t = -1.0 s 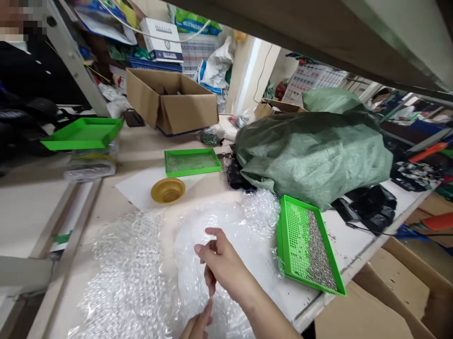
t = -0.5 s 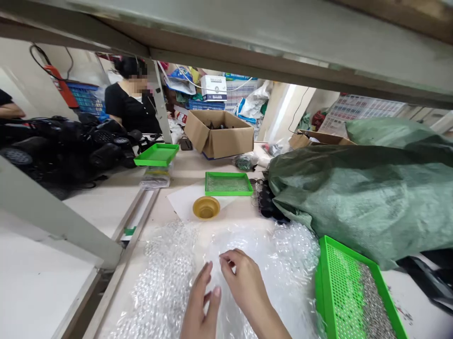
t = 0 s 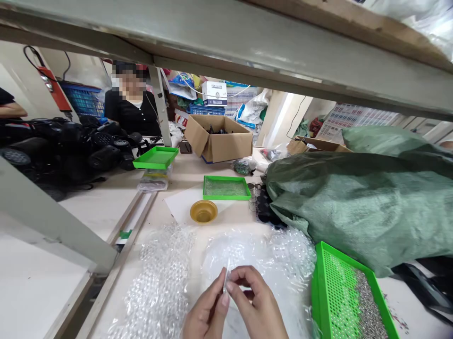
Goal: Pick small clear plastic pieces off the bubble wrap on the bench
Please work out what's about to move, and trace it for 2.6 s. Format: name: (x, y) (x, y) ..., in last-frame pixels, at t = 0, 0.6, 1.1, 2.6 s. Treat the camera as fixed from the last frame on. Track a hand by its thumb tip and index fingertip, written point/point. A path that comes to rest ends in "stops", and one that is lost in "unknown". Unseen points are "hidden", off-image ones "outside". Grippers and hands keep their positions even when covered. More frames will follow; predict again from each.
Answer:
right hand: (229, 280)/(227, 283) (224, 286)/(221, 281) (226, 278)/(220, 281) (234, 278)/(227, 274)

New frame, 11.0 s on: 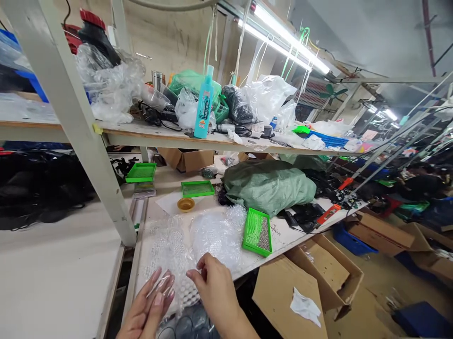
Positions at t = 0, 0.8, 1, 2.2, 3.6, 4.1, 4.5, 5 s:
right hand: (190, 273)/(196, 273) (185, 279)/(186, 277) (185, 283)/(188, 278) (165, 246)/(173, 241) (174, 234)/(171, 236) (181, 240)/(174, 239) (182, 221)/(180, 222) (179, 216)/(177, 217)

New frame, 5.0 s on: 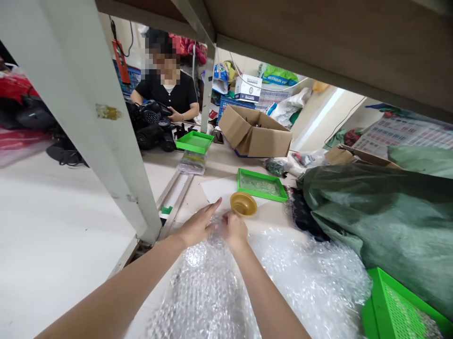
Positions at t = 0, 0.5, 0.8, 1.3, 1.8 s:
left hand: (215, 225)/(221, 199) (221, 207)/(216, 212) (222, 208)/(220, 215) (217, 205)/(219, 209) (226, 207)/(229, 202)
right hand: (226, 219)/(222, 219) (231, 216)/(225, 214) (223, 218)/(220, 216) (225, 230)/(227, 221) (225, 233)/(229, 230)

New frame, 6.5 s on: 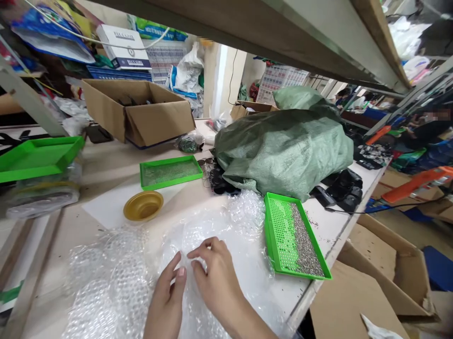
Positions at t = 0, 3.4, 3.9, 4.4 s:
small clear plastic disc: hidden (209, 253) (212, 263) (211, 258)
right hand: (198, 263)/(185, 256) (215, 264)/(213, 262) (212, 265)/(215, 267) (218, 258)/(215, 254)

